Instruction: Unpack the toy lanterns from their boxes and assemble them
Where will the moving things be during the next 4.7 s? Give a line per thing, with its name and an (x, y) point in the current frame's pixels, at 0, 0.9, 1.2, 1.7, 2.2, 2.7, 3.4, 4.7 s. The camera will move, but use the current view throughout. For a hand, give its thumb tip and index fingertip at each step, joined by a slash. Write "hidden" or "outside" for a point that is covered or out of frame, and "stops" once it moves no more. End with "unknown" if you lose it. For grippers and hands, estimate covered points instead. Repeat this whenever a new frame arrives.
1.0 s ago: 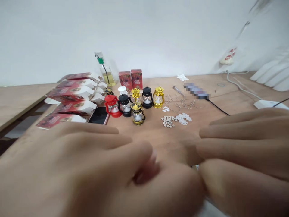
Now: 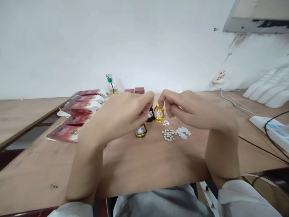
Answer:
red Christmas lantern box: (140, 91) (140, 91) (140, 92) (141, 94) (142, 97) (144, 82) (149, 140) (150, 142)
left hand: (145, 109)/(145, 111) (116, 92)/(113, 93) (111, 94)/(108, 94) (123, 97)/(118, 99) (128, 97)/(127, 98) (150, 99)/(149, 67) (155, 148)/(158, 139) (156, 150)/(158, 136)
right hand: (171, 105)/(163, 110) (136, 102)/(134, 82) unknown

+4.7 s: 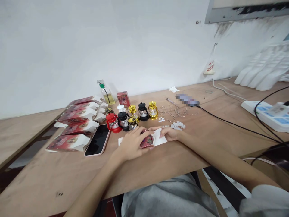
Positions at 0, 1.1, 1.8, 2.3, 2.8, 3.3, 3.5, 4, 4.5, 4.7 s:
red Christmas lantern box: (142, 140) (140, 140) (136, 140) (138, 139) (139, 139) (140, 140) (139, 140) (137, 137) (138, 139) (138, 139)
red toy lantern: hidden hidden hidden hidden hidden hidden (157, 136) (158, 128) (171, 116) (172, 115)
left hand: (152, 147)/(154, 134) (150, 143)/(154, 135) (151, 142)/(152, 128) (151, 143)/(154, 130) (151, 144)/(155, 130) (152, 144)/(156, 130) (151, 143)/(155, 131) (147, 140)/(150, 127) (149, 142)/(153, 131) (149, 142)/(153, 131)
right hand: (161, 138)/(148, 133) (160, 133)/(158, 136) (155, 136)/(147, 137) (154, 140)/(154, 139) (153, 142)/(148, 135) (154, 143)/(148, 133) (154, 141)/(154, 135) (156, 127)/(160, 121) (178, 103)/(181, 105) (180, 102)/(183, 104)

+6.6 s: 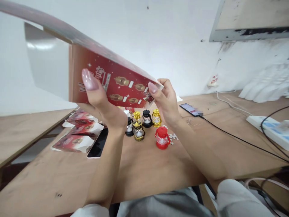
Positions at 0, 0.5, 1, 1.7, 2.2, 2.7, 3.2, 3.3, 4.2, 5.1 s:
red Christmas lantern box: (111, 75) (111, 69) (142, 60) (143, 57) (124, 55) (103, 68) (122, 68) (121, 70) (96, 63) (124, 68)
right hand: (150, 85)/(153, 87) (157, 83)/(158, 85) unknown

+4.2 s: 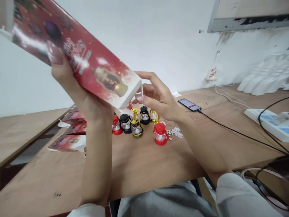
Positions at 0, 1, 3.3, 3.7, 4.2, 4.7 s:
red Christmas lantern box: (79, 54) (112, 60) hidden hidden (56, 130) (56, 130)
red toy lantern: (160, 134) (160, 134) (160, 134) (160, 134) (160, 137) (140, 128)
left hand: (39, 59)/(71, 44) (90, 51)/(108, 54) unknown
right hand: (137, 98)/(130, 76) (139, 101)/(136, 81) (152, 96)/(139, 77) (153, 131)/(137, 116) (157, 141)/(153, 135) (147, 126)/(136, 126)

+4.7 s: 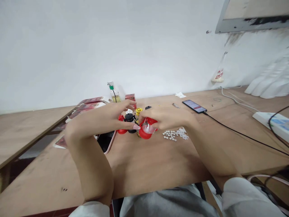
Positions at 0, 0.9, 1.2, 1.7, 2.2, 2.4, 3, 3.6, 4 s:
red toy lantern: (147, 127) (147, 94) (143, 104) (130, 113) (125, 109) (132, 106) (168, 100) (171, 102) (157, 104)
left hand: (139, 124)/(138, 108) (142, 101)/(138, 93) (138, 114)/(136, 103) (128, 126)/(127, 115) (125, 121)/(129, 102) (133, 121)/(134, 99) (173, 116)/(156, 102) (174, 116)/(158, 107) (161, 116)/(147, 109)
right hand: (153, 126)/(142, 125) (149, 101)/(145, 94) (167, 107)/(158, 103) (166, 117)/(158, 112) (186, 85)/(172, 90) (157, 80)/(156, 83) (193, 61)/(177, 77) (195, 63)/(175, 83) (185, 62)/(175, 83)

